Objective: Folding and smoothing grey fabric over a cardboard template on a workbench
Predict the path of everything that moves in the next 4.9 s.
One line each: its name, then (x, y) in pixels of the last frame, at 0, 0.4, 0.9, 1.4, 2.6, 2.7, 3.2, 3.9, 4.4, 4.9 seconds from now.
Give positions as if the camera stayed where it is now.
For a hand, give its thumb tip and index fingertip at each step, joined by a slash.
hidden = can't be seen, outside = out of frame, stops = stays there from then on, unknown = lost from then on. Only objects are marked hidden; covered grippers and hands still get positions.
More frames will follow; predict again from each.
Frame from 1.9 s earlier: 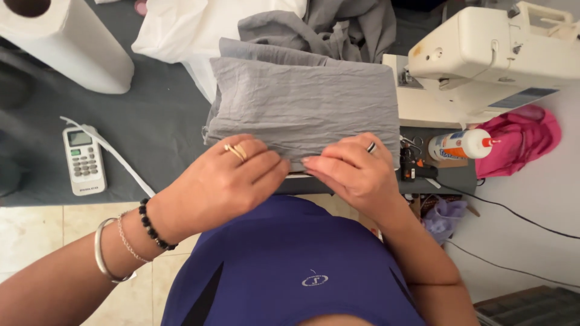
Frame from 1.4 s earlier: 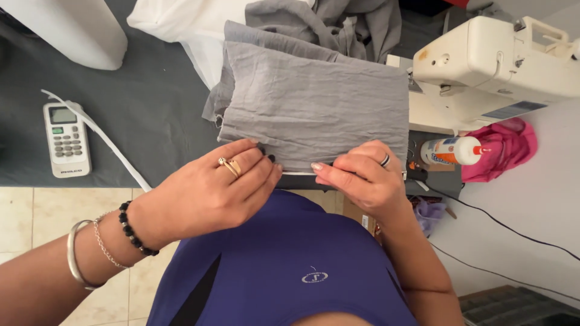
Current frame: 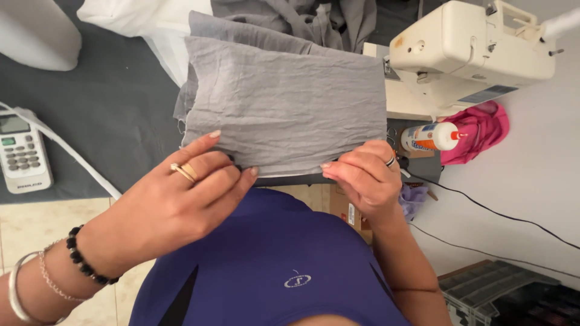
grey fabric: (285, 109) (290, 108) (295, 110) (299, 108) (297, 107) (294, 106) (286, 110) (292, 109) (289, 109) (285, 107)
right hand: (325, 167)/(326, 167) (329, 164)/(333, 168) (361, 169)/(366, 164) (369, 160)/(365, 166) (370, 159)/(369, 150) (371, 160)/(373, 150) (376, 157)/(375, 155) (367, 166)/(365, 160) (373, 165)/(371, 161) (421, 171)/(402, 164)

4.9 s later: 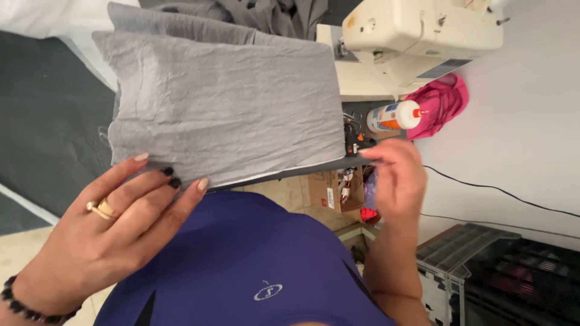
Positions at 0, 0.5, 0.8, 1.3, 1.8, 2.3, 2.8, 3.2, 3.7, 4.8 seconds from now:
grey fabric: (227, 110) (225, 111) (225, 110) (222, 110) (211, 112) (188, 115) (176, 113) (176, 113) (179, 111) (240, 110)
pink-headed sewing pin: hidden (316, 153) (315, 155) (282, 162) (243, 171) (198, 180) (188, 181) hidden hidden hidden
left hand: (172, 191)/(200, 183) (177, 190)/(201, 185) (177, 189)/(201, 183) (167, 192)/(197, 186) (167, 201)/(192, 188) (169, 214)/(162, 219) (153, 212)/(157, 217) (144, 214)/(153, 219) (143, 207)/(154, 214) (190, 187)/(164, 107)
right hand: (384, 160)/(365, 155) (311, 158)/(312, 161) (312, 162)/(313, 165) (327, 166)/(327, 166) (267, 178)/(253, 180) (202, 167)/(205, 170) (194, 177)/(201, 176) (190, 181)/(194, 179) (186, 184)/(195, 178) (341, 161)/(351, 147)

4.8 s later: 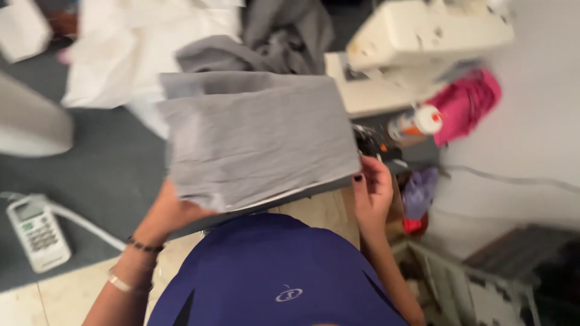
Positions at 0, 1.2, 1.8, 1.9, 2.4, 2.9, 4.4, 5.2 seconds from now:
grey fabric: (261, 140) (277, 136) (290, 134) (294, 134) (291, 134) (265, 140) (252, 141) (253, 141)
left hand: (227, 211)/(200, 148) (301, 188)/(308, 179) (332, 184)/(342, 175) (334, 184)/(342, 175) (315, 192)/(323, 185) (262, 202)/(269, 192) (259, 182)/(266, 200) (264, 187)/(266, 200)
right hand: (358, 173)/(366, 159) (331, 175)/(329, 178) (355, 172)/(361, 166) (361, 168)/(360, 167) (354, 168)/(357, 171) (299, 191)/(304, 183) (292, 186)/(295, 183) (294, 186)/(295, 184)

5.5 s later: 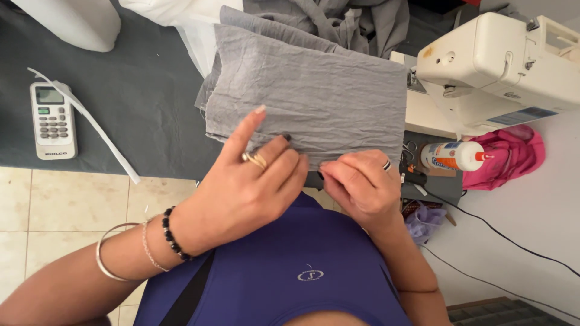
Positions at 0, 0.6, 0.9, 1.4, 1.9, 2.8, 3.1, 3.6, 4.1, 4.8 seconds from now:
grey fabric: (306, 100) (309, 104) (308, 104) (311, 106) (314, 105) (326, 106) (330, 106) (325, 105) (318, 105) (312, 102)
left hand: (298, 160)/(295, 163) (279, 168)/(283, 164) (311, 156)/(304, 166) (273, 172)/(282, 162) (259, 183)/(274, 167) (303, 183)/(329, 167) (321, 177)/(330, 171) (325, 174)/(351, 163) (339, 177)/(348, 166) (356, 166)/(351, 168)
right hand: (323, 165)/(325, 165) (330, 165)/(327, 163) (332, 165)/(330, 161) (322, 166)/(324, 168) (316, 164)/(314, 169) (361, 167)/(367, 167) (362, 169)/(368, 167) (367, 170)/(368, 172) (362, 169)/(369, 171) (372, 157)/(372, 171)

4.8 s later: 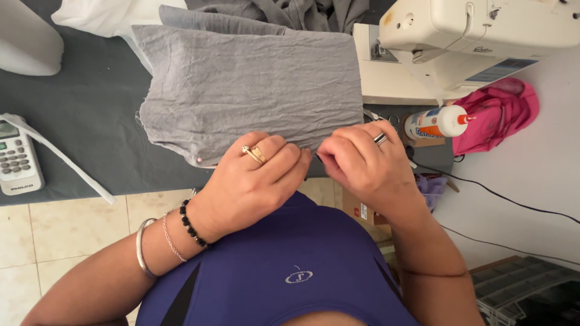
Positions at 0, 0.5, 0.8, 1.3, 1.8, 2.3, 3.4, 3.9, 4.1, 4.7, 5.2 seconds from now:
grey fabric: (252, 92) (255, 94) (254, 92) (259, 94) (263, 92) (264, 91) (264, 88) (265, 91) (268, 92) (261, 93) (250, 95)
left hand: (308, 153)/(305, 156) (306, 157)/(310, 158) (301, 159)/(310, 156) (302, 158)/(311, 158) (316, 156)/(332, 149) (312, 156)/(329, 148) (313, 158)/(323, 155) (310, 158)/(320, 154) (311, 156)/(320, 155) (307, 160)/(315, 156) (297, 159)/(303, 158)
right hand: (330, 140)/(333, 154) (332, 54)/(318, 25) (306, 35)/(308, 40) (342, 51)/(335, 43) (367, 146)/(369, 150) (368, 151)/(369, 152) (349, 144)/(351, 150) (420, 167)/(411, 165) (397, 154)/(393, 146) (354, 148)/(352, 142) (363, 149)/(362, 147)

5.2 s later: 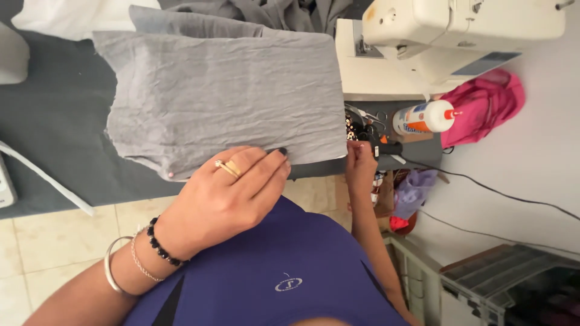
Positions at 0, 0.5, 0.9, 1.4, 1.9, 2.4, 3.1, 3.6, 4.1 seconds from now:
grey fabric: (227, 100) (222, 101) (219, 102) (223, 99) (221, 102) (231, 104) (228, 106) (243, 109) (260, 108)
white-headed sewing pin: hidden (324, 175) (295, 156) (293, 157) (300, 162) stops
left hand: (278, 167)/(284, 165) (272, 169)/(280, 167) (269, 170)/(276, 170) (272, 169)/(278, 170) (275, 172)/(278, 172) (179, 198)/(180, 194) (137, 184)/(109, 167) (171, 184)/(141, 122) (181, 172)/(163, 82)
right hand: (352, 147)/(351, 145) (337, 170)/(331, 171) (311, 156)/(309, 159) (307, 155)/(300, 156) (323, 149)/(318, 138) (325, 160)/(329, 154) (259, 165)/(249, 177) (353, 195)/(363, 199) (310, 172)/(326, 149)

